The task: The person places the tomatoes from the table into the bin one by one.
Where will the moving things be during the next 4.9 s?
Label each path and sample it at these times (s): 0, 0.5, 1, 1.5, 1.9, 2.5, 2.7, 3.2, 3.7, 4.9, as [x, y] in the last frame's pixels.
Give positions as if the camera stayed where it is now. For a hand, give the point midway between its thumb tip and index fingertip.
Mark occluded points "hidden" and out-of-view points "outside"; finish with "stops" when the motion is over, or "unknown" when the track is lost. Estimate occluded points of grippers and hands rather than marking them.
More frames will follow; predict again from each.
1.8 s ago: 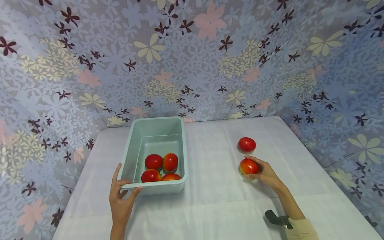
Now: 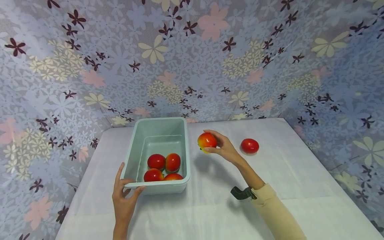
red and yellow tomato: [207, 142] [200, 139] [191, 140] [184, 143] [182, 143] [179, 146] [178, 147] [165, 167] stops
right hand: [209, 139] [203, 136] [193, 137] [186, 140] [185, 142] [181, 145] [180, 145] [182, 147] [197, 140] [238, 130]

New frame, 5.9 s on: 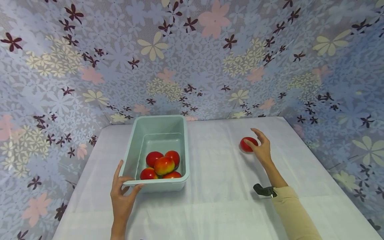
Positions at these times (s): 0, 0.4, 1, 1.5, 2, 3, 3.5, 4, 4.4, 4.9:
deep red tomato: [248, 145] [248, 145] [249, 144] [249, 144] [249, 145] [242, 139] [229, 137] [219, 134] [214, 131] [203, 129]
right hand: [253, 135] [254, 137] [255, 142] [254, 143] [254, 143] [247, 138] [235, 135] [225, 132] [221, 129] [211, 126]

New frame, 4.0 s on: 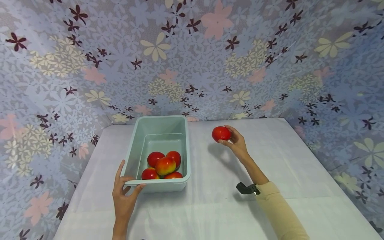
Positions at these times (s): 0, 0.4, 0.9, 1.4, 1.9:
deep red tomato: [221, 134] [217, 131] [206, 128] [190, 133] [182, 136]
right hand: [227, 133] [223, 129] [213, 127] [196, 130] [189, 133]

